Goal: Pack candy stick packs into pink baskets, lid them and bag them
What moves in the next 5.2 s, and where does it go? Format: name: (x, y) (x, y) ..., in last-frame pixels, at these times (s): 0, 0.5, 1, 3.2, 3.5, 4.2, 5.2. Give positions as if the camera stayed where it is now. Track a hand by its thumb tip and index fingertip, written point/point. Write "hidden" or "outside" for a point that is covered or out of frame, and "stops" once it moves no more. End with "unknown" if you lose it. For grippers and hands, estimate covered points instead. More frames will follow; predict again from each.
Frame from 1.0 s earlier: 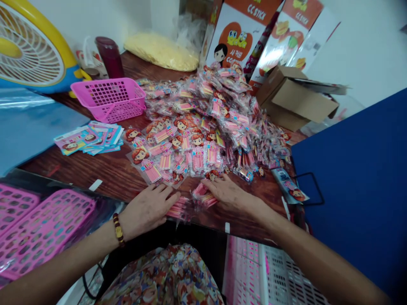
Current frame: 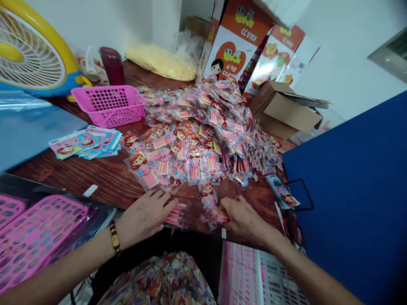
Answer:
pink plastic basket: (110, 106) (110, 106) (110, 106) (110, 106) (114, 107) (123, 109) (122, 109)
stack of pink girl-print candy packs: (176, 214) (176, 214) (177, 213) (213, 198) (153, 124) (109, 102) (123, 168)
left hand: (163, 223)/(178, 201) (161, 221)/(179, 201) (161, 216)/(178, 200) (113, 142)/(116, 138) unknown
right hand: (226, 219)/(223, 212) (217, 206)/(208, 204) (227, 213)/(222, 204) (217, 208)/(223, 192) (166, 140)/(168, 124) (122, 113)/(107, 105) (134, 171)/(128, 160)

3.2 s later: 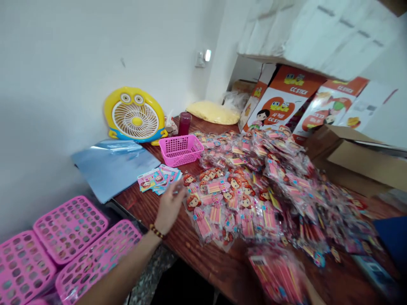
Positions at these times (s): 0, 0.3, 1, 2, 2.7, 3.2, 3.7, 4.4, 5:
pink plastic basket: (181, 150) (183, 151) (185, 153) (183, 152) hidden hidden (199, 195) stops
stack of pink girl-print candy packs: (278, 274) (221, 177) (181, 150) (188, 211) stops
heap of candy stick packs: (270, 186) (270, 186) (270, 186) (270, 186) (274, 182) (291, 191) (269, 185) (271, 181) (276, 176)
right hand: (287, 296)/(289, 267) (232, 195)/(229, 175) (187, 158)/(177, 151) (192, 215)/(188, 202) (208, 202)/(206, 189) (234, 207)/(226, 198) (310, 250)/(332, 241) (262, 217)/(275, 206) (266, 211)/(271, 200)

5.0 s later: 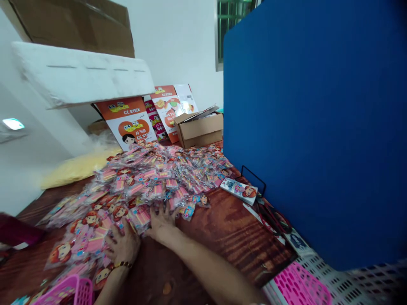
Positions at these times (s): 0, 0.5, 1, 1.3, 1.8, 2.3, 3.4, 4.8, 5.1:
heap of candy stick packs: (137, 191) (143, 190) (146, 189) (145, 189) (139, 188) (141, 196) (134, 200) stops
left hand: (137, 226)/(123, 218) (145, 235)/(130, 225) (167, 202)/(162, 187) (160, 201)/(155, 188) (160, 203)/(154, 189) (138, 211)/(145, 206) (192, 219)/(187, 203) (198, 275)/(199, 282) (191, 264)/(187, 262)
right hand: (144, 228)/(152, 209) (181, 181)/(189, 164) (184, 175)/(187, 163) (188, 172)/(188, 164) (185, 179)/(186, 174) (169, 230)/(172, 216) (222, 246)/(220, 226) (215, 271)/(209, 258) (213, 254)/(204, 252)

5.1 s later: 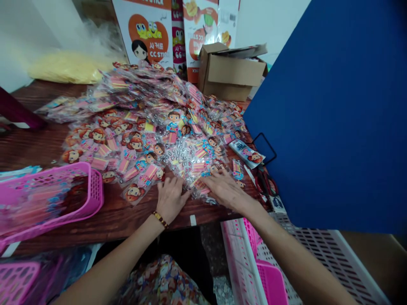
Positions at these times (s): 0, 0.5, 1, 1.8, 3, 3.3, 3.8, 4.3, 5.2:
left hand: (190, 189)/(186, 187) (192, 190)/(193, 190) (196, 182)/(193, 178) (196, 186)/(194, 185) (194, 171)/(194, 173) (198, 180)/(195, 175) (198, 182)/(199, 185) (190, 171)/(191, 166) (199, 161)/(193, 156)
right hand: (210, 188)/(203, 184) (213, 192)/(207, 190) (222, 188)/(213, 185) (218, 186)/(206, 181) (223, 173)/(221, 169) (225, 174)/(223, 165) (221, 189)/(212, 180) (222, 189)/(212, 180) (226, 189)/(218, 181)

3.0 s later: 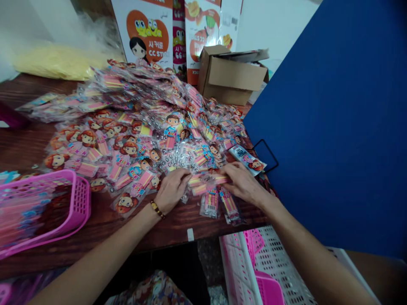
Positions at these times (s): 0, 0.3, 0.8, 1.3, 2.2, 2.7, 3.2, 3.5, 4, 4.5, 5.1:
stack of blue boy-print candy packs: hidden hidden hidden hidden hidden (206, 170) (206, 171) (207, 166) (202, 176) (155, 221) (156, 231)
left hand: (193, 182)/(193, 183) (196, 190)/(194, 185) (197, 193)/(198, 196) (188, 180)/(190, 174) (198, 169)/(192, 163) (197, 169)/(200, 165) (195, 153)/(195, 150) (197, 152)/(197, 152) (200, 173)/(198, 170) (148, 229)/(152, 206) (149, 240)/(156, 207)
right hand: (224, 183)/(222, 179) (226, 185)/(223, 175) (222, 201)/(212, 191) (222, 200)/(211, 190) (227, 200)/(218, 191) (219, 178)/(209, 161) (216, 178)/(214, 171) (219, 175)/(212, 152) (212, 179)/(207, 172) (165, 235)/(159, 206) (166, 233)/(158, 218)

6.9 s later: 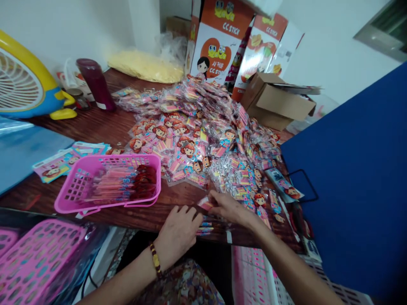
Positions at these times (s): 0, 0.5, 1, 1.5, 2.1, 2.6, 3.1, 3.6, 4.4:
clear candy stick pack: hidden hidden (185, 180) (173, 180) (173, 180) (192, 176) (193, 178) (194, 184) (199, 187)
right hand: (208, 207)/(208, 201) (193, 177)/(186, 171) (190, 191)/(188, 182) (179, 180)/(171, 175) (178, 180)/(173, 178) (199, 183)/(192, 173) (203, 180)/(198, 172) (203, 186)/(197, 178) (204, 190)/(200, 187)

